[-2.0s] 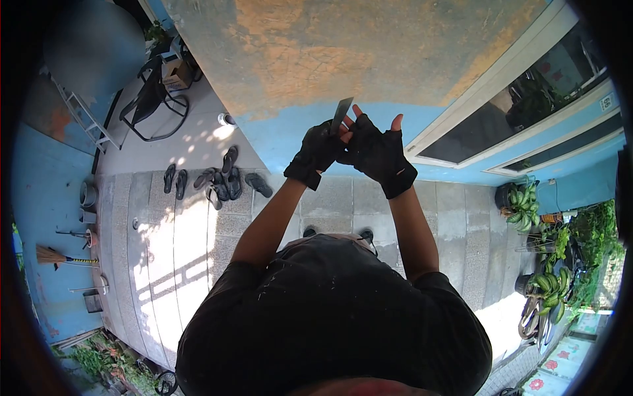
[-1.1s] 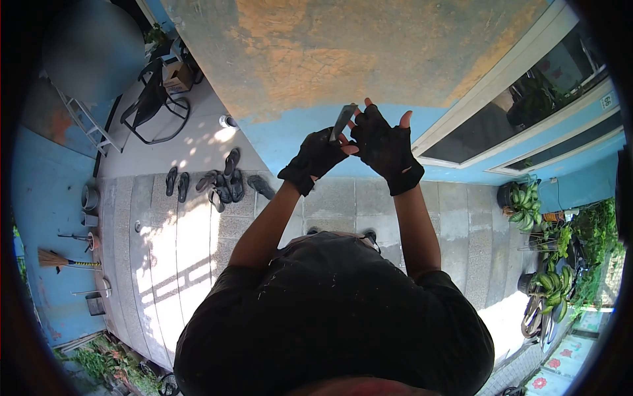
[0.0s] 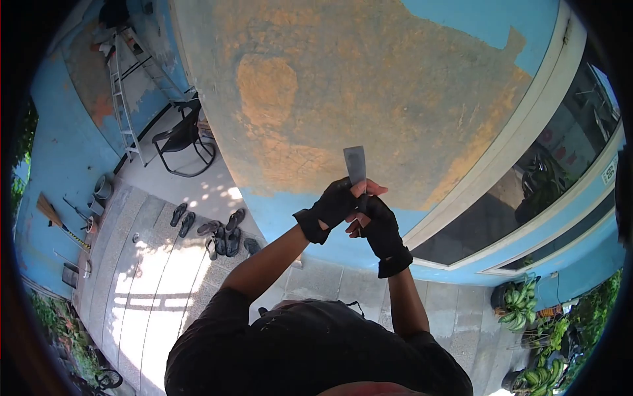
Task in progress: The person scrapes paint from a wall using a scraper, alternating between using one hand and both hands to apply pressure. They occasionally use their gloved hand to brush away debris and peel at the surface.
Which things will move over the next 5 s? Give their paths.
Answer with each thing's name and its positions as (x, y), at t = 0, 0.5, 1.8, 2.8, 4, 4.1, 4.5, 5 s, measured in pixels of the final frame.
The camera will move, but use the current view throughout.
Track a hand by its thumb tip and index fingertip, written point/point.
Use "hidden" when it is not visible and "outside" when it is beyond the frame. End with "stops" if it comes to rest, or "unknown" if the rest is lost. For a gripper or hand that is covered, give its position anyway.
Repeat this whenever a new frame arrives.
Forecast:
metal paint scraper with black handle: (359, 184) (411, 53) (396, 12) (392, 16) (389, 21) (389, 14) (381, 17) (377, 20)
left hand: (365, 181)/(377, 194) (406, 26)/(423, 45) outside/(398, 4) outside/(404, 8) outside/(397, 10) outside/(396, 9) outside/(390, 10) outside/(387, 13)
right hand: (359, 211)/(355, 205) (429, 67)/(423, 69) (403, 27)/(408, 20) (396, 25)/(405, 20) (388, 28)/(398, 22) (387, 23)/(395, 16) (376, 26)/(386, 19) (370, 25)/(381, 19)

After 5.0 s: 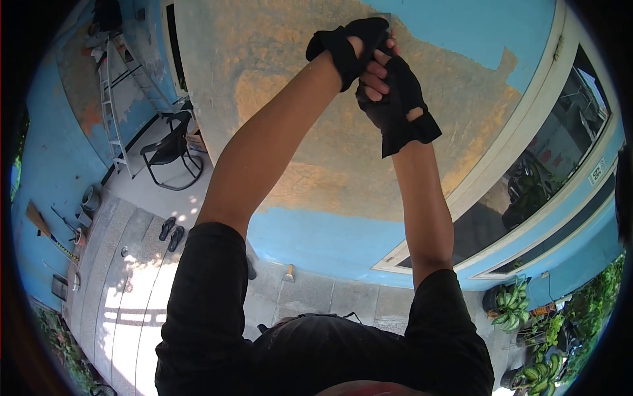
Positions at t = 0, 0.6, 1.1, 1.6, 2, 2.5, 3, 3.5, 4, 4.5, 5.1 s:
metal paint scraper with black handle: (382, 43) (383, 38) (381, 37) (380, 46) (381, 52) (385, 51) (387, 49) (389, 51) (391, 52) (393, 47) (393, 44)
left hand: (385, 21)/(390, 35) (387, 17)/(392, 35) (387, 18)/(389, 37) (388, 22)/(393, 41) (389, 29)/(391, 48) (393, 24)/(394, 43) (389, 21)/(392, 37) (395, 29)/(395, 45) (398, 33)/(398, 50) (402, 24)/(399, 43) (401, 21)/(399, 40)
right hand: (377, 49)/(388, 44) (381, 46)/(393, 43) (379, 46)/(392, 43) (379, 53)/(391, 51) (377, 55)/(392, 56) (381, 59)/(393, 55) (384, 51)/(395, 48) (385, 53)/(397, 51) (386, 60)/(397, 59) (388, 56)/(400, 54) (386, 51)/(400, 51)

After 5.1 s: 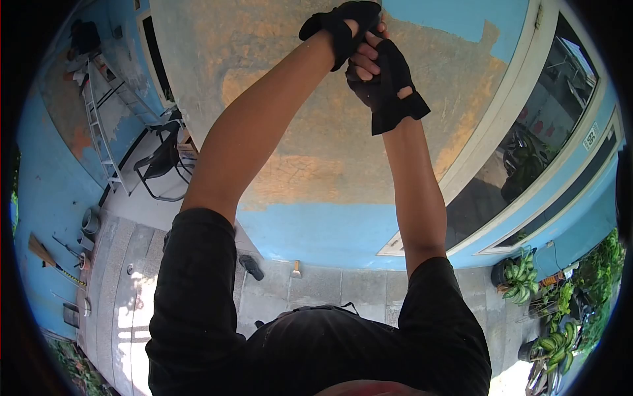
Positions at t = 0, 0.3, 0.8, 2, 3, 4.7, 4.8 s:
metal paint scraper with black handle: (374, 26) (377, 26) (381, 24) (381, 31) (368, 21) (365, 253) (383, 257)
left hand: (379, 3)/(379, 22) (383, 5)/(381, 26) (387, 5)/(384, 26) (387, 5)/(390, 26) (370, 1)/(375, 19) (362, 290)/(370, 269) (375, 295)/(374, 272)
right hand: (368, 33)/(381, 32) (374, 33)/(388, 32) (376, 35)/(388, 32) (380, 35)/(392, 33) (366, 29)/(381, 28) (354, 265)/(365, 252) (371, 266)/(381, 255)

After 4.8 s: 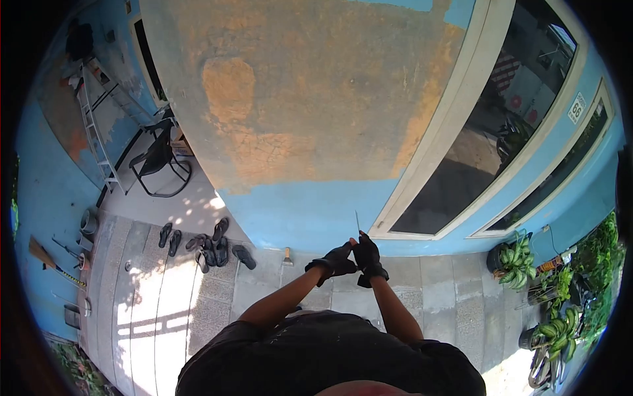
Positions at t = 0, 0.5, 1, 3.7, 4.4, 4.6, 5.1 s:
metal paint scraper with black handle: (360, 232) (395, 248) (389, 263) (351, 261) (329, 264) (334, 261) (339, 252)
left hand: (354, 270)/(354, 248) (385, 273)/(385, 268) (379, 267)/(397, 266) (364, 260)/(365, 274) (343, 259)/(353, 263) (348, 261)/(355, 253) (348, 261)/(354, 249)
right hand: (348, 240)/(359, 230) (386, 268)/(390, 250) (393, 273)/(394, 257) (408, 248)/(382, 255) (370, 262)/(363, 255) (350, 281)/(345, 278) (347, 273)/(345, 273)

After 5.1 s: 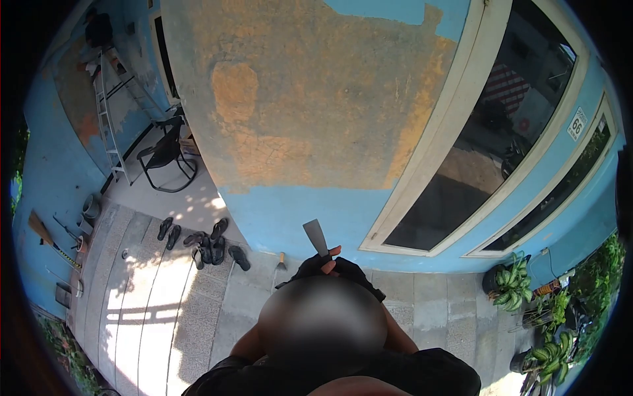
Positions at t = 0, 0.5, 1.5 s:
metal paint scraper with black handle: (323, 252) (369, 202) (387, 32)
left hand: (331, 261)/(339, 252) (341, 213)/(340, 200) (354, 16)/(365, 3)
right hand: (329, 273)/(327, 273) (376, 215)/(371, 210) (395, 47)/(392, 33)

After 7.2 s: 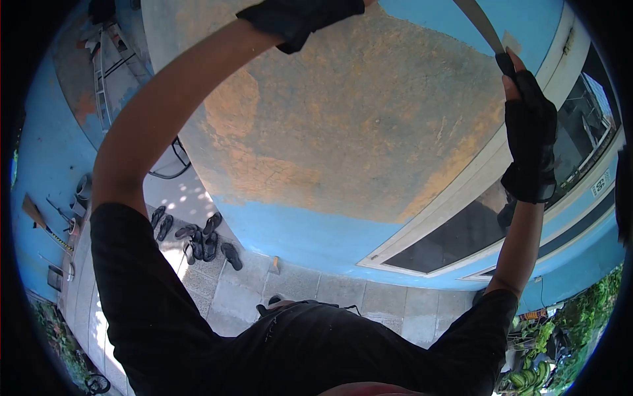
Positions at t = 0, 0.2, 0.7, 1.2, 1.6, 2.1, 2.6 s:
metal paint scraper with black handle: (497, 48) (509, 111) (468, 199) (423, 190) (466, 127) (246, 85) (392, 86)
left hand: outside (377, 135)/(401, 120) (378, 180)/(383, 171) (320, 193)/(330, 179) (274, 189)/(279, 182) (285, 175)/(290, 171) (308, 136)/(318, 124)
right hand: (510, 89)/(513, 62) (512, 138)/(521, 111) (465, 220)/(470, 200) (424, 211)/(426, 195) (475, 141)/(471, 125) (267, 78)/(269, 80) (385, 102)/(397, 83)

